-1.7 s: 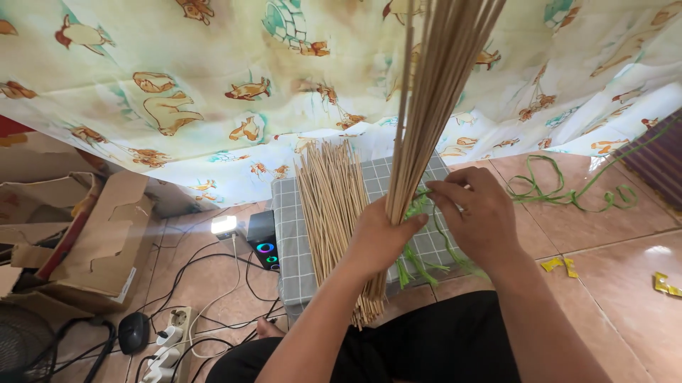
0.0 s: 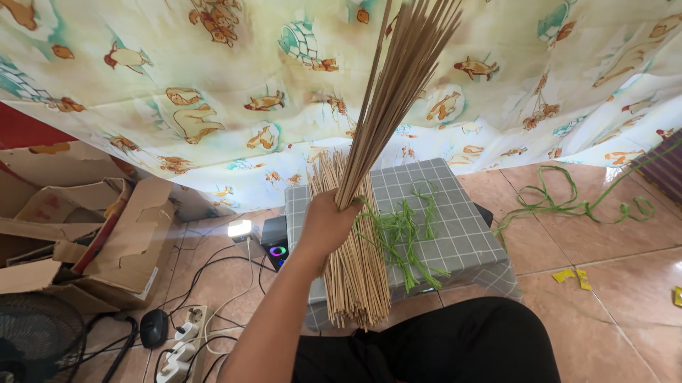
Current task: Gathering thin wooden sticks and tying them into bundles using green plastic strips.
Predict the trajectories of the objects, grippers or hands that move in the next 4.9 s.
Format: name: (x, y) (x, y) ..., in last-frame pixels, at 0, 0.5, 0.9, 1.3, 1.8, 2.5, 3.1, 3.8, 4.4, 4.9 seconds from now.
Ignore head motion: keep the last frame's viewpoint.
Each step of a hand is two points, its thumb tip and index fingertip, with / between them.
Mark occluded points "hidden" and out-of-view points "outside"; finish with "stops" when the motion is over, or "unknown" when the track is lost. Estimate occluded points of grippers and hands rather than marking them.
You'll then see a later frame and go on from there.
bundle of thin wooden sticks: (373, 133) (348, 154) (339, 157) (286, 172) (283, 190) (302, 233) (374, 331) outside outside outside
green plastic tying strip: (362, 204) (370, 232) (371, 241) (482, 277) (390, 368) (425, 352) (454, 339) (436, 318) (422, 357) (411, 318)
left hand: (353, 203)/(356, 205) (361, 226)/(372, 223) (355, 225)/(364, 223) (320, 217)/(323, 220) (351, 241)/(358, 264) (362, 304)/(263, 274) (378, 360)/(369, 354) (432, 355)/(423, 363) (397, 339)/(425, 325) (394, 311)/(397, 309)

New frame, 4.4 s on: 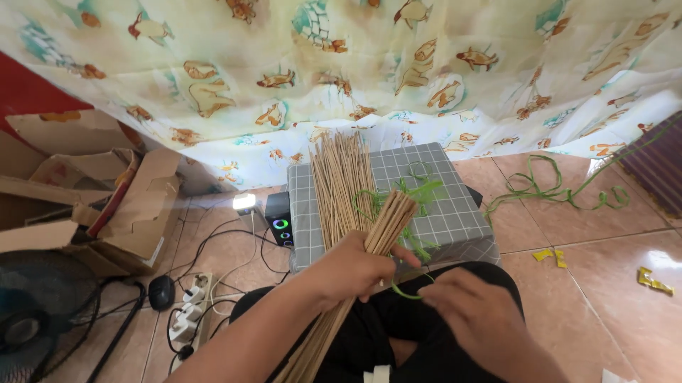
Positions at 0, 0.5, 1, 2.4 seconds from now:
bundle of thin wooden sticks: (320, 340) (303, 326) (324, 356) (201, 312)
green plastic tying strip: (405, 292) (397, 259) (387, 279) (390, 263)
left hand: (384, 274)/(409, 266) (383, 249)/(385, 251) (398, 288)/(417, 272) (347, 273)/(342, 277)
right hand: (436, 306)/(424, 295) (413, 275)/(396, 273) (400, 297)/(387, 294) (384, 334)/(389, 335)

